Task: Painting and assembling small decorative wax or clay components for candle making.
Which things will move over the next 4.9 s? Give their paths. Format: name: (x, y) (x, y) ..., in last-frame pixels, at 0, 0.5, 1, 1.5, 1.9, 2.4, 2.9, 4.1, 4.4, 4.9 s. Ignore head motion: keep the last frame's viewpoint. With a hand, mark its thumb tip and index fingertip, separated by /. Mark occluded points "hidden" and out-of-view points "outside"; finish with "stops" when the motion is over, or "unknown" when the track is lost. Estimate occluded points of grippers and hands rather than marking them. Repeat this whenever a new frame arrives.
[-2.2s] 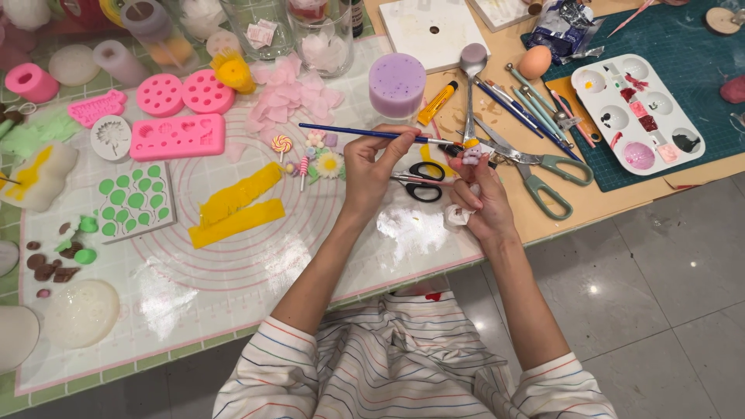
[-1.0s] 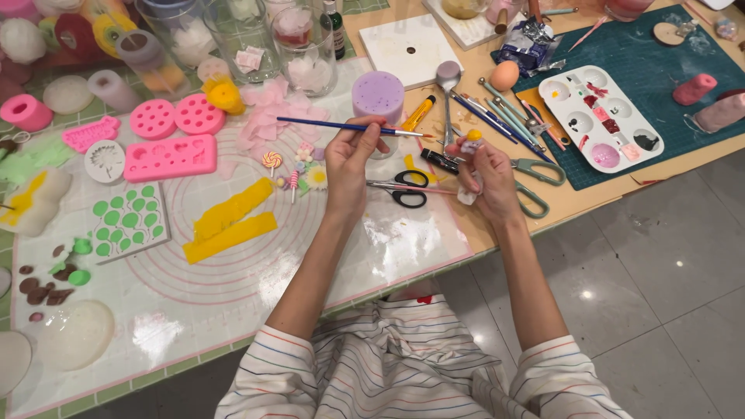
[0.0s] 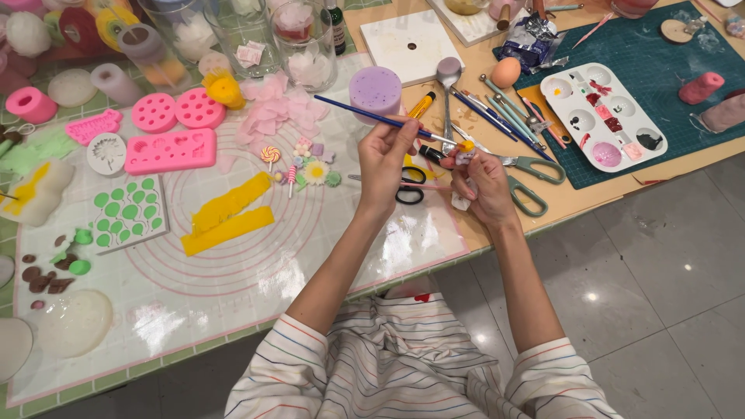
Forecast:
blue paintbrush: (389, 121) (385, 113) (339, 93) (240, 124) (237, 138) (246, 139) (254, 137) (400, 160) (388, 146) (402, 152)
small lilac and yellow figurine: (466, 151) (467, 148) (489, 139) (460, 125) (415, 65) (408, 64) (412, 65) (483, 93) (479, 99) (485, 102)
crumpled white tissue: (461, 200) (462, 199) (474, 192) (466, 179) (430, 134) (422, 128) (419, 128) (448, 158) (450, 159) (456, 162)
left hand: (412, 123)/(417, 123) (412, 116)/(415, 115) (366, 90)/(371, 88) (266, 119)/(272, 117) (256, 131)/(264, 129) (266, 135)/(275, 133) (275, 133)/(283, 134) (432, 156)/(430, 157) (427, 147)/(427, 147) (436, 151)/(432, 151)
right hand: (479, 153)/(453, 156) (481, 152)/(455, 154) (503, 142)/(478, 140) (473, 126)/(451, 129) (430, 68)/(405, 75) (420, 68)/(400, 74) (424, 68)/(400, 74) (494, 106)/(471, 96) (492, 110)/(468, 97) (496, 115)/(474, 109)

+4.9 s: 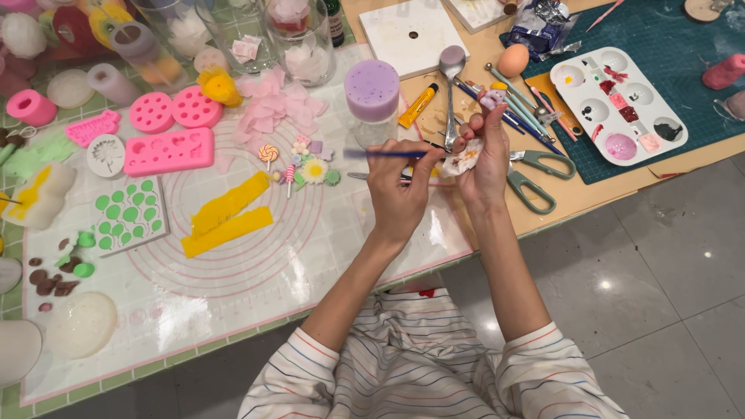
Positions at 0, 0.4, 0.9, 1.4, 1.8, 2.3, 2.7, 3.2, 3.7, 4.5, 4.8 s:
blue paintbrush: (404, 154) (428, 190) (456, 187) (364, 118) (423, 121) (449, 126) (474, 135) (445, 99) (444, 106) (444, 111) (442, 111)
small lilac and yellow figurine: (494, 95) (492, 106) (500, 113) (510, 126) (492, 131) (519, 126) (556, 144) (535, 152) (532, 151) (527, 149) (526, 148)
crumpled white tissue: (463, 159) (471, 162) (480, 164) (488, 179) (481, 181) (490, 181) (525, 195) (516, 201) stops
left hand: (440, 152)/(436, 152) (457, 178)/(458, 177) (467, 184)/(476, 178) (405, 125)/(407, 123) (453, 124)/(457, 117) (447, 116)/(462, 104) (461, 125)/(481, 119) (474, 103)/(475, 96) (474, 109)/(474, 104) (470, 114)/(470, 108) (469, 113)/(469, 107)
right hand: (506, 109)/(482, 104) (506, 117)/(481, 105) (512, 122)/(487, 111) (521, 136)/(496, 127) (505, 137)/(481, 135) (530, 136)/(505, 127) (569, 156)/(541, 145) (547, 160)/(521, 155) (544, 159)/(519, 153) (541, 155)/(515, 154) (537, 155)/(515, 151)

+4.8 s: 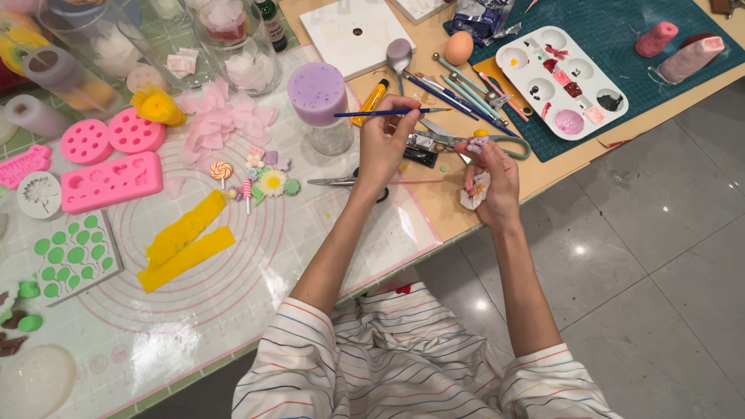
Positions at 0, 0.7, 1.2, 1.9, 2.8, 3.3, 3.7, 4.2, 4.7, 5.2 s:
blue paintbrush: (391, 113) (413, 115) (447, 145) (442, 140) (442, 151) (443, 158) stops
small lilac and yellow figurine: (478, 140) (484, 139) (495, 138) (479, 109) (313, 81) (314, 75) (313, 80) stops
crumpled white tissue: (475, 192) (478, 192) (479, 193) (477, 168) (361, 116) hidden hidden hidden (415, 192) (385, 213)
left hand: (418, 112)/(417, 106) (422, 109)/(423, 100) (432, 123)/(431, 121) (418, 128)/(426, 113) (308, 96)/(305, 84) (308, 87)/(303, 76) (309, 90)/(304, 82) (307, 94)/(303, 84) (409, 211)/(411, 188) (386, 210)/(367, 202)
right hand: (490, 146)/(470, 144) (495, 146)/(476, 139) (506, 145)/(487, 136) (495, 118)/(469, 114) (333, 81)/(319, 93) (324, 85)/(316, 85) (322, 88)/(315, 83) (336, 85)/(322, 71) (413, 159)/(394, 155) (401, 190)/(366, 185)

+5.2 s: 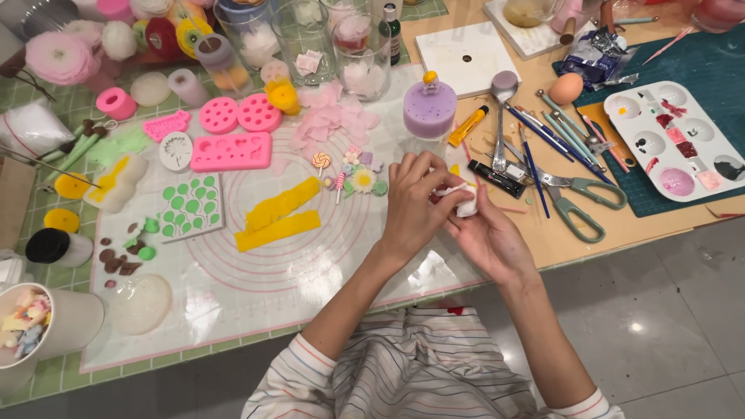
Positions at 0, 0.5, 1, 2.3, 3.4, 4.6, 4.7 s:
crumpled white tissue: (466, 203) (487, 100) (491, 90) (479, 110) (476, 116) (480, 91) (472, 84)
left hand: (469, 198)/(454, 188) (400, 96)/(380, 86) (346, 85)/(330, 73) (295, 106)/(276, 93) (327, 147)/(321, 145) (340, 158)/(334, 144) (341, 159)/(335, 144)
right hand: (485, 186)/(452, 177) (461, 85)/(455, 84) (456, 79)/(451, 72) (486, 90)/(484, 82) (480, 97)/(480, 88) (460, 77)/(458, 65) (447, 74)/(442, 63)

